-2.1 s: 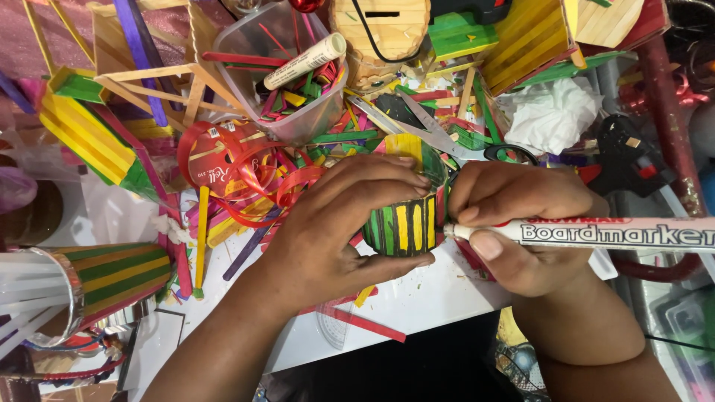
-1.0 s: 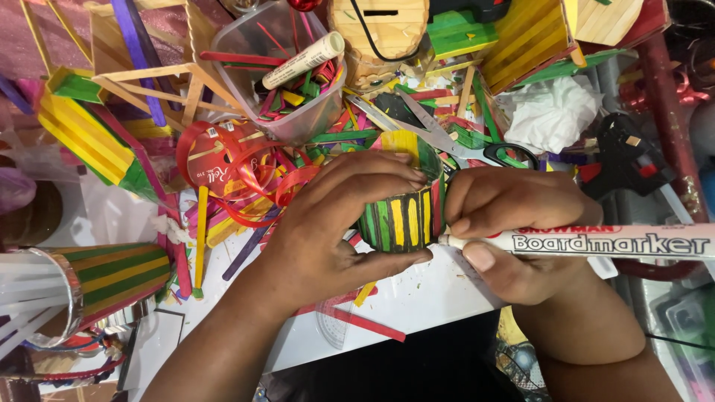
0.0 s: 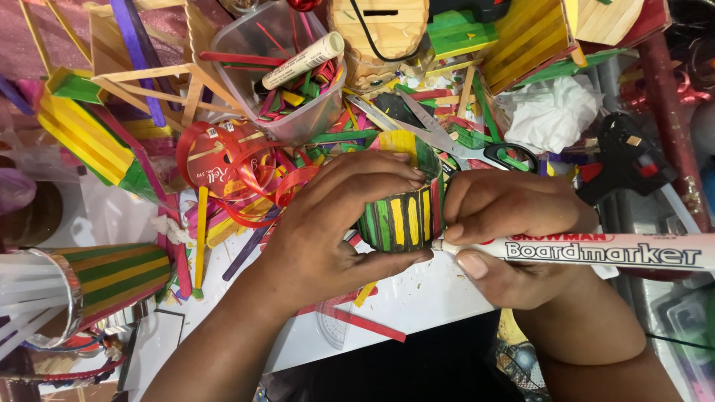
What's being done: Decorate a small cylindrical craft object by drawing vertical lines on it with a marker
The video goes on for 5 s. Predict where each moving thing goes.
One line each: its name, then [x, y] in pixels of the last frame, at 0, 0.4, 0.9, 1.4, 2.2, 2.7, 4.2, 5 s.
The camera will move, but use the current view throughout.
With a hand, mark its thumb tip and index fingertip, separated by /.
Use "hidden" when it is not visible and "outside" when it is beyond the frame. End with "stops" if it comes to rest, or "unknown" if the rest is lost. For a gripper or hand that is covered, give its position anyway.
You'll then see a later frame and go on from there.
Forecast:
white Snowman board marker: [573, 249] [570, 245] [588, 227] [594, 221] [582, 232] [580, 231] [582, 236] [594, 220]
right hand: [462, 256]/[453, 234] [457, 246]/[452, 229] [476, 231]/[469, 210] [489, 218]/[487, 193] [473, 233]/[463, 209] [469, 230]/[455, 210] [472, 238]/[463, 223] [486, 215]/[486, 194]

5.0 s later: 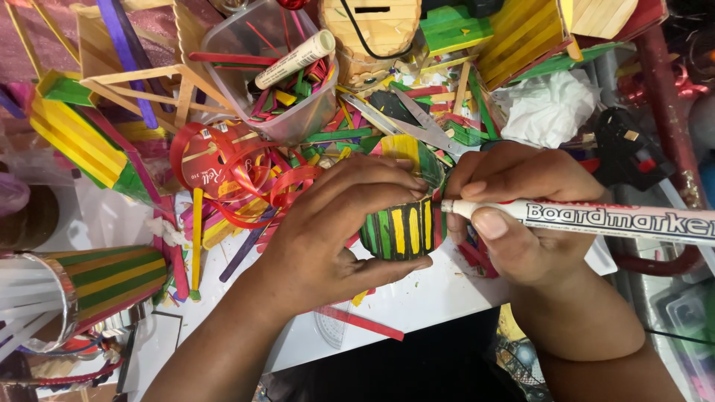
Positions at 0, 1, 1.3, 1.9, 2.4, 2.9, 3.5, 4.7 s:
small striped craft-stick cup: [401, 202] [401, 202] [400, 201] [400, 201] [386, 185] [393, 177] [385, 170] [382, 181]
white Snowman board marker: [588, 218] [586, 218] [586, 218] [591, 218] [496, 203] [513, 203] [477, 191] [486, 206]
left hand: [431, 266]/[418, 197] [431, 265]/[418, 198] [430, 266]/[417, 197] [423, 270]/[405, 193] [406, 242]/[377, 156] [385, 198]/[361, 137] [383, 232]/[363, 164] [383, 215]/[345, 134]
right hand: [479, 214]/[479, 192] [478, 209]/[481, 189] [478, 206]/[484, 189] [538, 202]/[511, 166] [430, 234]/[446, 161] [442, 233]/[473, 161] [405, 204]/[426, 144] [420, 235]/[438, 159]

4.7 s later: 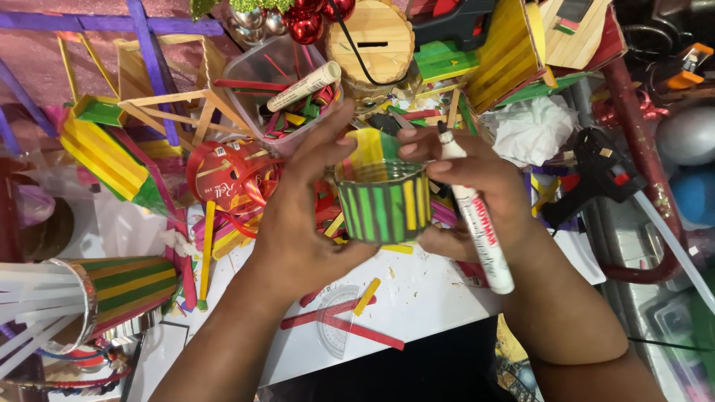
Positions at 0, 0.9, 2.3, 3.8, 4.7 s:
white Snowman board marker: [475, 209] [517, 222] [535, 246] stops
left hand: [384, 220]/[352, 147] [391, 227]/[371, 171] [409, 239]/[402, 193] stops
right hand: [418, 238]/[432, 168] [466, 223]/[472, 169] [445, 231]/[442, 201] [449, 227]/[446, 196] [451, 229]/[451, 198]

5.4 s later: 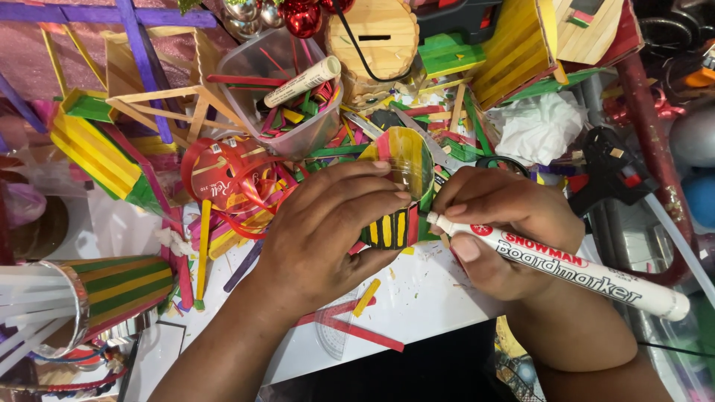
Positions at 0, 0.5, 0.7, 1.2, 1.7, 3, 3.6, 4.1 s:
white Snowman board marker: [554, 264] [555, 264] [557, 264] [558, 267] [557, 276] [547, 286] [557, 281] [558, 273]
right hand: [456, 243]/[442, 220] [455, 240]/[443, 220] [458, 242]/[453, 221] [459, 242]/[453, 224] [454, 254]/[450, 239] [440, 267]/[437, 252] [450, 261]/[445, 243] [452, 253]/[449, 237]

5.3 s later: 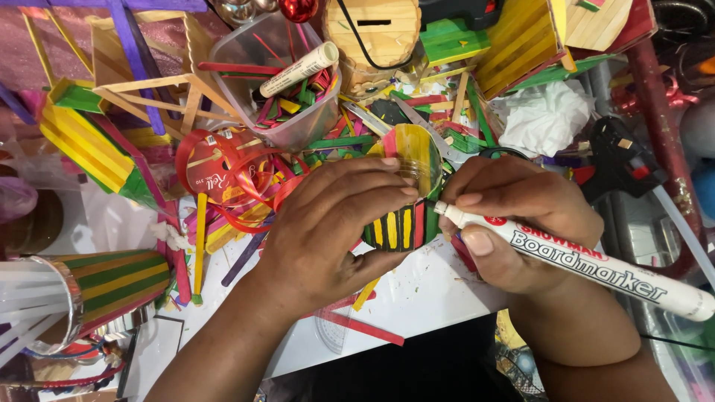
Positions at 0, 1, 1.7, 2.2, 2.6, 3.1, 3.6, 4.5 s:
small striped craft-stick cup: [402, 190] [403, 191] [401, 190] [398, 188] [396, 187] [396, 187] [397, 188] [377, 186]
white Snowman board marker: [570, 259] [565, 258] [566, 257] [562, 262] [557, 267] [560, 265] [559, 270] [560, 247]
left hand: [418, 249]/[413, 196] [419, 248]/[414, 196] [420, 246]/[411, 194] [418, 242]/[406, 190] [416, 242]/[406, 189] [418, 241]/[406, 189] [416, 243]/[406, 190] [413, 228]/[388, 175]
right hand: [465, 235]/[456, 205] [462, 240]/[459, 209] [457, 247]/[452, 220] [449, 251]/[443, 232] [444, 261]/[440, 242] [446, 257]/[441, 238] [446, 264]/[441, 244] [455, 229]/[445, 208]

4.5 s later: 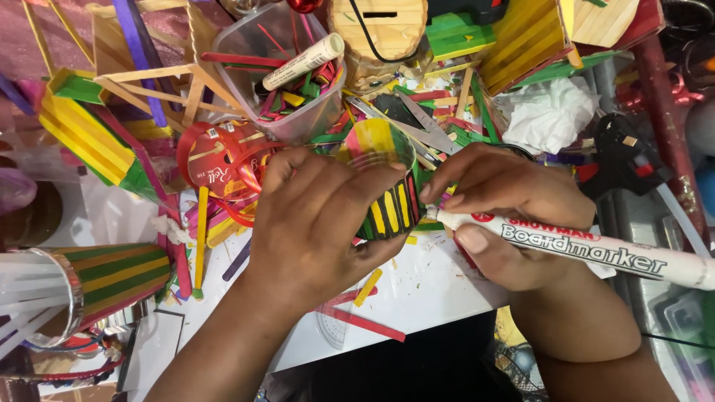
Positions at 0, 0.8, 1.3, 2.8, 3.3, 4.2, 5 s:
white Snowman board marker: [567, 243] [558, 243] [558, 242] [563, 242] [568, 243] [567, 243] [558, 257]
left hand: [418, 223]/[393, 170] [422, 227]/[396, 172] [421, 232]/[399, 173] [426, 242]/[406, 180] [415, 236]/[407, 185] [421, 228]/[404, 187] [411, 230]/[392, 178]
right hand: [460, 224]/[451, 203] [447, 235]/[443, 216] [450, 229]/[450, 205] [455, 222]/[453, 194] [463, 224]/[465, 193] [460, 222]/[457, 194] [441, 243]/[440, 230]

